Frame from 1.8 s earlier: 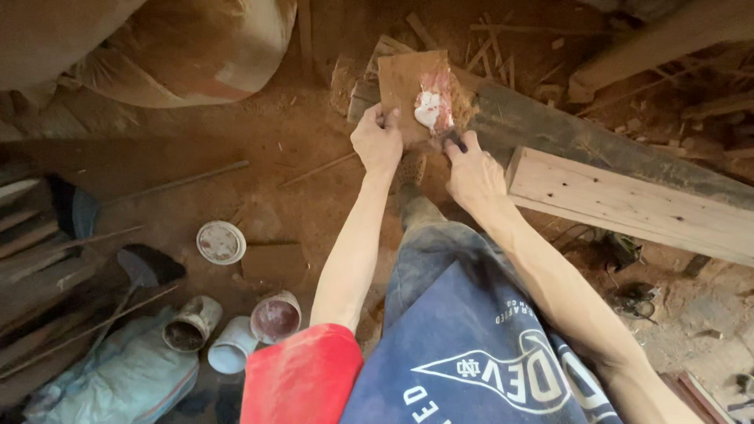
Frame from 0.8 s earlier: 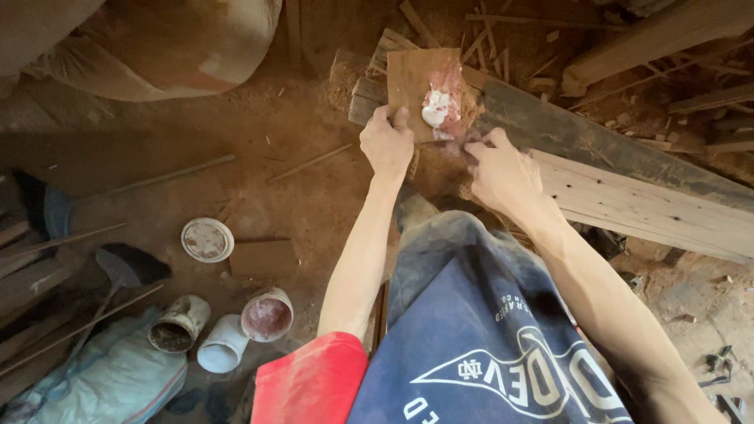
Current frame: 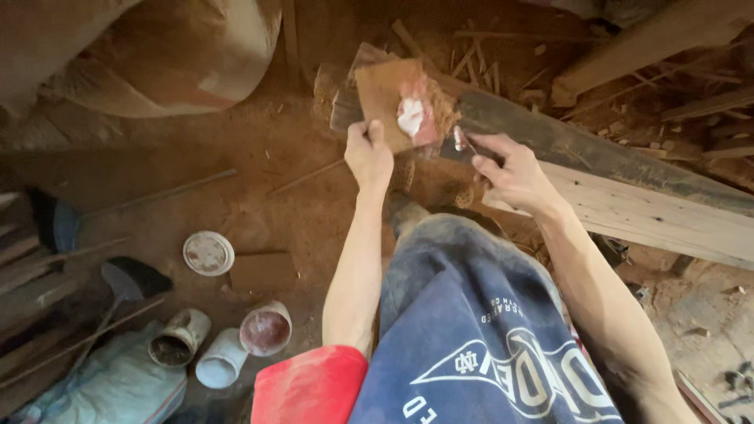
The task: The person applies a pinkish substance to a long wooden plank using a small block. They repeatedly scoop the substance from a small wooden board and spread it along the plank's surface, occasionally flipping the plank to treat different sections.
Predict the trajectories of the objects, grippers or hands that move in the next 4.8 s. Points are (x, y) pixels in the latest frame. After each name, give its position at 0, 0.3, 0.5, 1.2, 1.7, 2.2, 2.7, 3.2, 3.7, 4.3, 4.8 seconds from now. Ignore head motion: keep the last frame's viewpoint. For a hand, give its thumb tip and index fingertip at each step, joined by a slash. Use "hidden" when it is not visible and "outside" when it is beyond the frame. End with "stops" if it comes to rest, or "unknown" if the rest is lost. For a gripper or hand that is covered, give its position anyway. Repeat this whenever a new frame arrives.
small wooden board with pink and white filler: (396, 106) (371, 118) (378, 123) (408, 127) (577, 126) (745, 267) outside outside outside outside outside
dark-handled putty knife: (469, 146) (467, 171) (462, 163) (441, 158) (614, 268) outside outside outside outside outside outside
left hand: (374, 123)/(370, 126) (377, 143)/(366, 136) (368, 146)/(363, 137) (374, 140)/(386, 138) (520, 113)/(522, 102) (709, 242)/(708, 247) outside/(747, 273) outside/(750, 191) outside/(750, 176) outside outside/(745, 172)
right hand: (476, 162)/(469, 143) (468, 171)/(461, 153) (458, 176)/(458, 147) (460, 190)/(435, 165) (595, 279)/(621, 262) outside outside outside outside outside outside

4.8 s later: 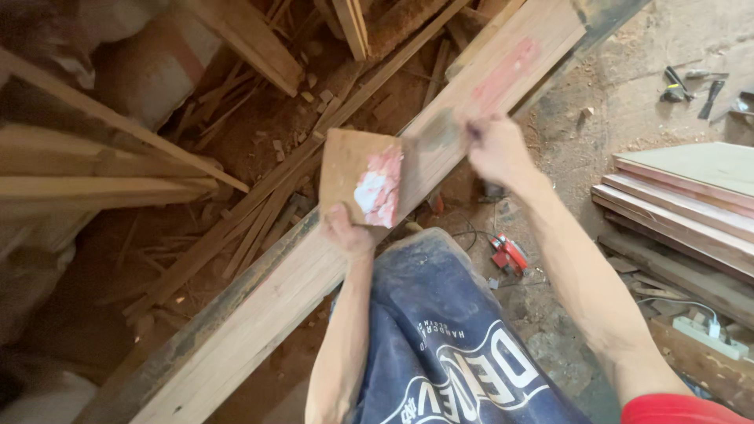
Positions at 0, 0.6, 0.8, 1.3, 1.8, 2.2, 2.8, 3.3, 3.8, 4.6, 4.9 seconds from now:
small wooden board with pink and white filler: (362, 178) (357, 191) (363, 190) (364, 194) (365, 187) (364, 172) (330, 203) (324, 204) (297, 234) (250, 246) (253, 257)
dark-handled putty knife: (477, 141) (486, 109) (445, 151) (524, 77) (546, 75) (445, 175) (438, 161) (413, 163) (473, 132) (383, 200) (363, 215)
left hand: (338, 207)/(342, 193) (337, 220)/(338, 203) (341, 220)/(341, 202) (347, 220)/(344, 207) (345, 216)/(343, 207) (338, 202)/(339, 190) (303, 229)/(308, 219) (297, 234)/(303, 220) (263, 264)/(276, 249) (207, 277)/(227, 257) (203, 286)/(229, 268)
right hand: (478, 140)/(465, 125) (481, 80)/(480, 96) (446, 133)/(437, 131) (532, 98)/(517, 74) (544, 50)/(537, 65) (443, 159)/(439, 163) (439, 176)/(434, 154) (414, 153)/(403, 151) (465, 119)/(458, 113) (387, 213)/(375, 188) (369, 226)/(365, 211)

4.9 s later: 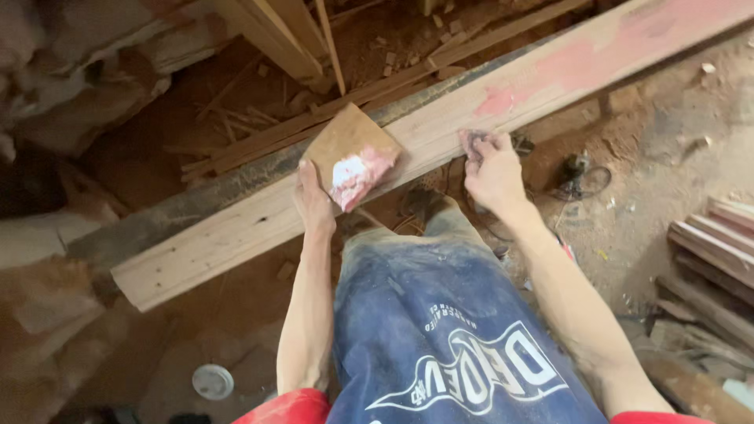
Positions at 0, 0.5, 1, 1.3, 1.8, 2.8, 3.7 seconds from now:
small wooden board with pink and white filler: (351, 155) (342, 167) (339, 162) (349, 171) (353, 189) (306, 226) (306, 217)
dark-handled putty knife: (474, 145) (491, 92) (413, 164) (380, 196) (387, 207) (428, 178) (424, 200)
left hand: (303, 163)/(323, 161) (292, 166)/(311, 170) (294, 168)/(306, 168) (317, 176)/(323, 174) (323, 195)/(326, 186) (259, 227)/(283, 218) (268, 224)/(286, 220)
right hand: (476, 156)/(476, 141) (492, 74)/(486, 90) (415, 177)/(407, 157) (392, 220)/(373, 199) (420, 221)/(409, 206) (431, 161)/(430, 171) (432, 206)/(423, 186)

